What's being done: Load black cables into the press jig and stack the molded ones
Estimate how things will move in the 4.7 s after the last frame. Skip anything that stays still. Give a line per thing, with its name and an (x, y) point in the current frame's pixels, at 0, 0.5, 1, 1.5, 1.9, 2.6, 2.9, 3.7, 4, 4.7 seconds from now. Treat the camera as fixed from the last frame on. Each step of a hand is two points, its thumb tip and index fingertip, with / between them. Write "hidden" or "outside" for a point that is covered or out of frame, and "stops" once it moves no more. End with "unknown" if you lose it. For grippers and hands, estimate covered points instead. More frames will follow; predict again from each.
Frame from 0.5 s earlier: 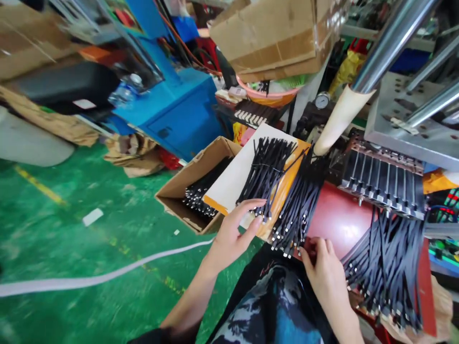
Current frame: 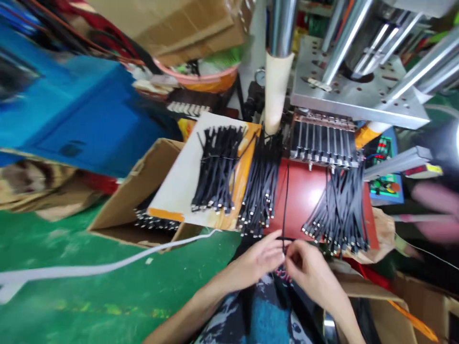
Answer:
flat black cable: (285, 218) (315, 269) (325, 220) (313, 206) (309, 206) (309, 141) hidden hidden hidden hidden
flat black cable: hidden hidden (336, 218) (319, 213) (317, 208) (313, 144) hidden hidden hidden hidden
left hand: (285, 259)/(288, 237) (322, 243)/(318, 252) (319, 237)/(319, 253) (326, 191)/(328, 197) (328, 185)/(322, 192) (295, 129)/(299, 119) (291, 161)/(299, 156) (303, 167)/(307, 149) (307, 136)/(306, 126) (281, 201)/(285, 196)
right hand: (287, 258)/(291, 262) (309, 275)/(305, 294) (328, 218)/(318, 222) (316, 212)/(305, 207) (312, 198)/(314, 213) (308, 131)/(312, 141) (300, 128)/(306, 136) (318, 152)/(306, 141) (316, 132)/(307, 123) (279, 209)/(281, 209)

